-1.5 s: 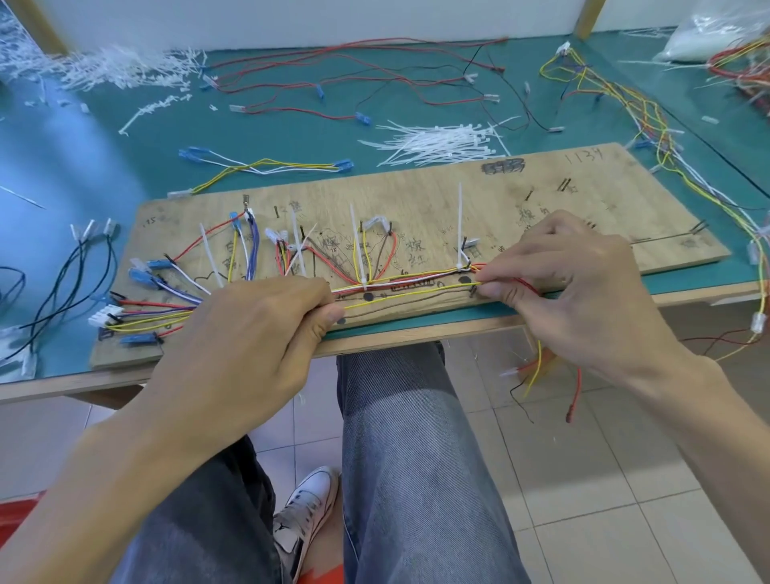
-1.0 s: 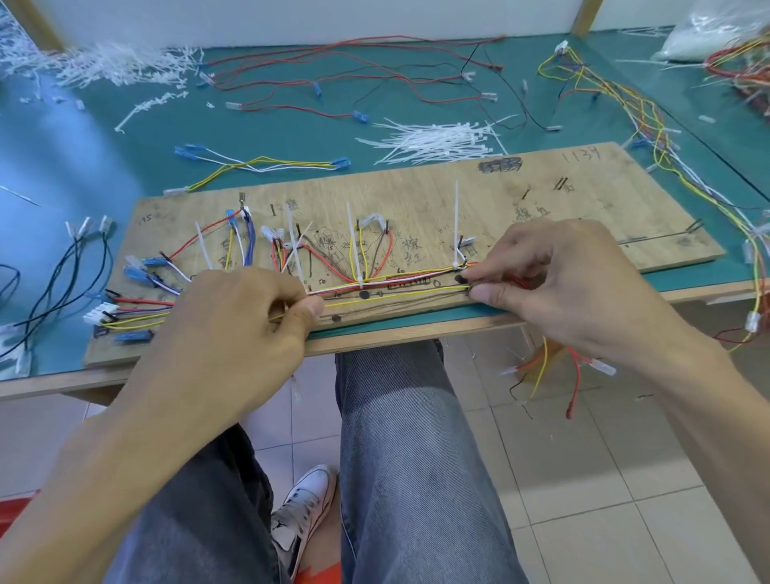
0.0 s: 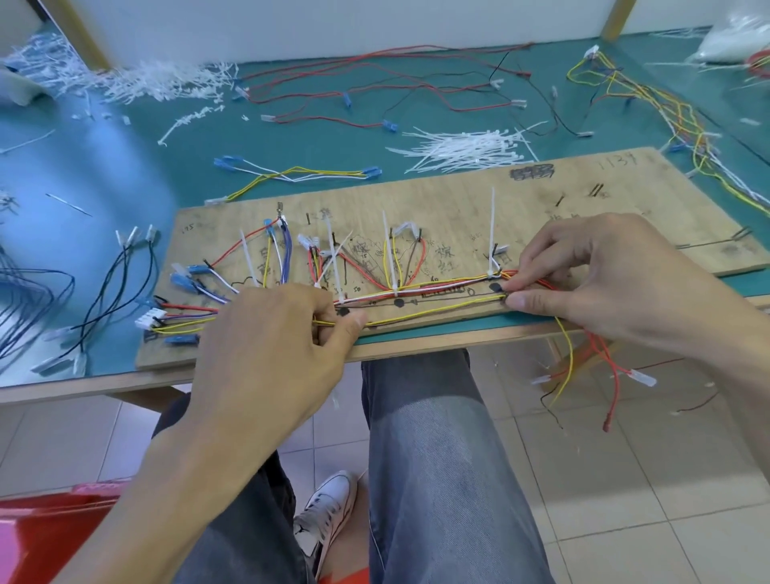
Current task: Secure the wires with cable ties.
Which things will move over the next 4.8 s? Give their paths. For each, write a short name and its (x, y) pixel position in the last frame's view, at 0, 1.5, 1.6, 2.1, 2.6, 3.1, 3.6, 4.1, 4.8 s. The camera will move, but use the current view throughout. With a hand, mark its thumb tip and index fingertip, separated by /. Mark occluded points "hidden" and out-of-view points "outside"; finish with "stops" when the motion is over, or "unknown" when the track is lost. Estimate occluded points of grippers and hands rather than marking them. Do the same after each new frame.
white cable tie: hidden (455, 143) (440, 138) (372, 174) (369, 344) (371, 332) (371, 314) stops
left hand: (367, 309)/(320, 346) (359, 304)/(330, 331) (356, 309)/(329, 325) (361, 318)/(342, 324) (376, 309)/(368, 312) (374, 302)/(370, 321) (378, 309)/(377, 320) (374, 309)/(378, 300) (368, 320)/(377, 309)
right hand: (508, 305)/(506, 294) (470, 143)/(461, 135) (454, 140)/(448, 127) (388, 206)/(385, 176) (360, 288)/(359, 271) (432, 341)/(391, 341) (381, 346)/(377, 339) (378, 331)/(361, 347) (373, 321)/(373, 354)

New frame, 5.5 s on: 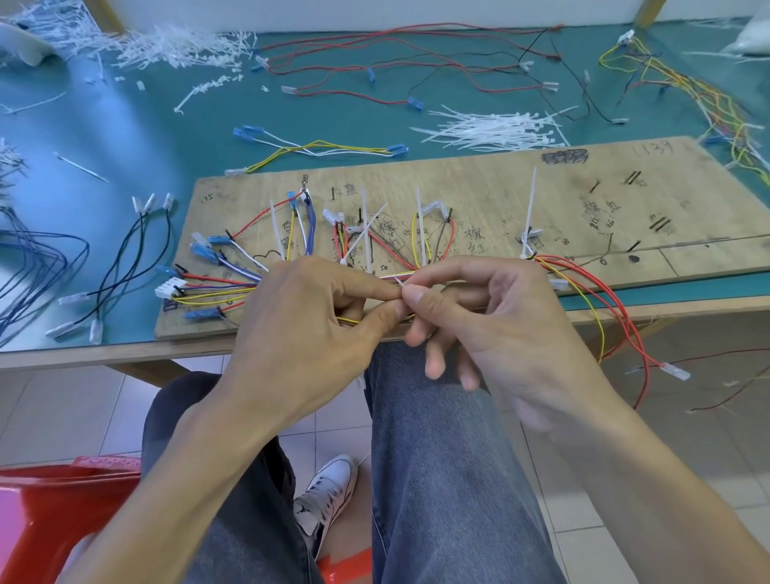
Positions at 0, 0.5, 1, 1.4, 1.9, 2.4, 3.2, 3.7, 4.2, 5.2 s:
plywood jig board: (480, 231) (480, 231) (480, 231) (480, 231) (480, 231) (480, 231) (482, 232) (463, 233) (398, 230) (373, 239)
multicolored wire harness: (415, 271) (417, 261) (415, 254) (420, 270) (422, 263) (424, 262) (424, 273) (403, 276) (333, 269) (378, 278)
white cable tie: (399, 284) (400, 280) (395, 282) (393, 290) (393, 244) (399, 255) (293, 270) stops
left hand: (413, 301)/(422, 293) (399, 274)/(393, 287) (398, 264)/(390, 282) (363, 227)/(361, 253) (415, 267)/(404, 278) (399, 265)/(383, 274) (311, 283)/(322, 260) (317, 258)/(311, 267) (235, 259)/(233, 265) (426, 245)/(432, 226)
right hand: (413, 293)/(409, 296) (403, 293)/(411, 302) (404, 292)/(412, 298) (406, 317)/(417, 324) (406, 303)/(414, 309) (407, 300)/(416, 303) (521, 264)/(523, 229) (513, 260)/(511, 226) (455, 254)/(439, 221) (478, 295)/(490, 286)

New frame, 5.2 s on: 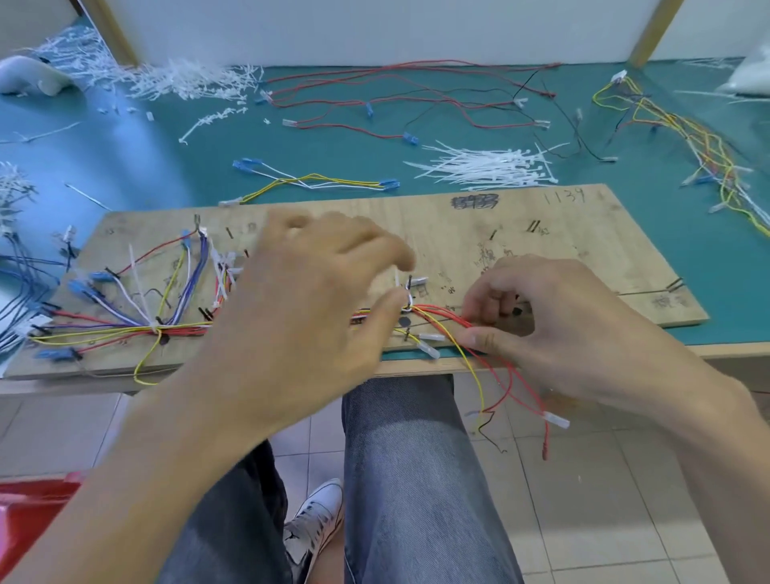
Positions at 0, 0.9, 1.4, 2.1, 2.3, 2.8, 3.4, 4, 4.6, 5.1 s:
multicolored wire harness: (359, 315) (302, 319) (305, 317) (304, 316) (301, 317) stops
left hand: (401, 290)/(409, 270) (430, 296)/(431, 304) (436, 306)/(432, 307) (497, 294)/(478, 305) (478, 306)/(490, 308) (505, 335)/(483, 301) (491, 331)/(494, 317) (479, 309)/(506, 292) (498, 302)/(499, 310) (502, 327)/(518, 309)
right hand: (457, 336)/(469, 327) (525, 297)/(511, 301) (603, 325)/(570, 321) (602, 272)/(616, 307) (596, 280)/(603, 298) (567, 220)/(545, 233) (491, 219)/(501, 216) (469, 252)/(493, 226) (543, 338)/(548, 343) (593, 345)/(590, 353)

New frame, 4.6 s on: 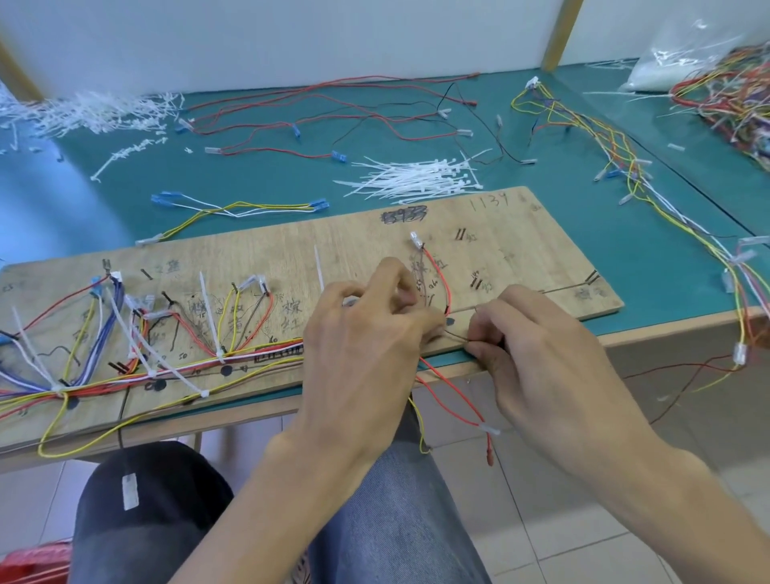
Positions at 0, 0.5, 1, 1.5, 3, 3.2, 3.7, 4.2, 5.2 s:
left hand: (428, 315)/(431, 323) (436, 339)/(450, 319) (439, 341)/(449, 312) (436, 342)/(446, 309) (426, 373)/(439, 302) (426, 372)/(442, 311) (423, 381)/(442, 309) (427, 381)/(444, 313) (428, 376)/(446, 311)
right hand: (475, 345)/(480, 350) (522, 346)/(520, 354) (593, 275)/(581, 266) (591, 281)/(590, 232) (516, 279)/(529, 286) (502, 263)/(520, 265) (461, 222)/(466, 219) (454, 216)/(454, 212) (443, 227)/(452, 216)

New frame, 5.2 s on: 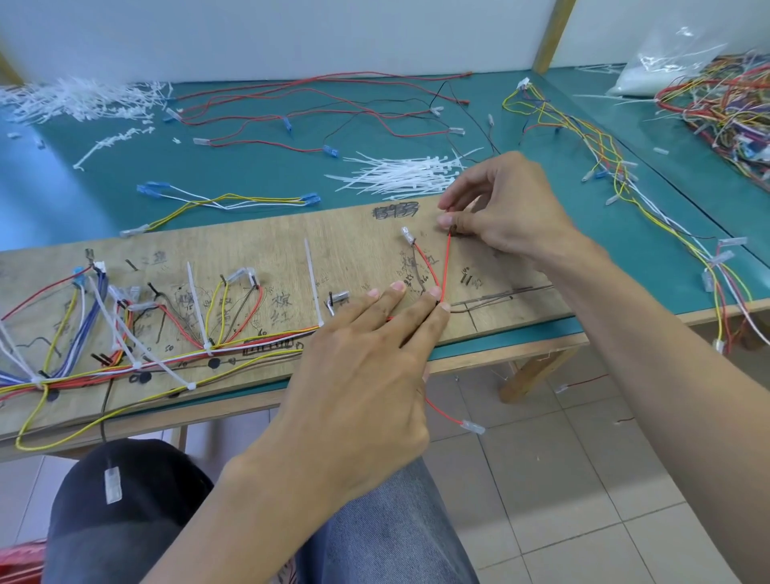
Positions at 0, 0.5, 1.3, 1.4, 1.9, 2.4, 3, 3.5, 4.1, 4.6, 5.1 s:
left hand: (418, 370)/(436, 305) (419, 367)/(435, 303) (408, 370)/(426, 301) (414, 368)/(427, 302) (430, 356)/(435, 304) (424, 357)/(428, 310) (408, 367)/(435, 305) (414, 354)/(433, 307) (423, 361)/(431, 309) (427, 361)/(430, 302) (431, 363)/(432, 304)
right hand: (434, 223)/(443, 212) (456, 417)/(476, 401) (472, 273)/(471, 282) (472, 269)/(470, 272) (467, 274)/(464, 274) (453, 279)/(458, 254) (472, 350)/(472, 364) (495, 376)/(482, 395) (576, 275)/(576, 279) (582, 267)/(586, 264) (591, 272)/(585, 268)

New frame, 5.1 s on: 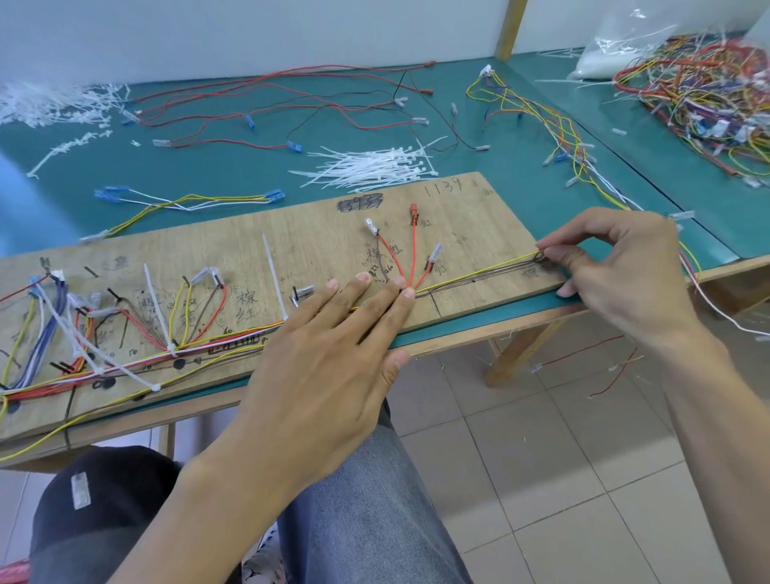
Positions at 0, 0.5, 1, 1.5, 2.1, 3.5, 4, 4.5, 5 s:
white cable tie: hidden hidden hidden hidden hidden (420, 172) (438, 153) (440, 146) (434, 188)
left hand: (396, 349)/(396, 292) (403, 352)/(398, 294) (402, 352)/(398, 292) (402, 350)/(398, 291) (405, 360)/(397, 288) (394, 304)/(379, 301) (396, 295)/(377, 311) (388, 301)/(376, 310) (404, 236)/(392, 227)
right hand: (549, 253)/(542, 248) (562, 258)/(536, 248) (547, 258)/(548, 255) (557, 246)/(552, 257) (500, 302)/(514, 260) (435, 172)/(437, 169) (439, 148)/(452, 150) (469, 157)/(471, 158) (474, 129)/(446, 153)

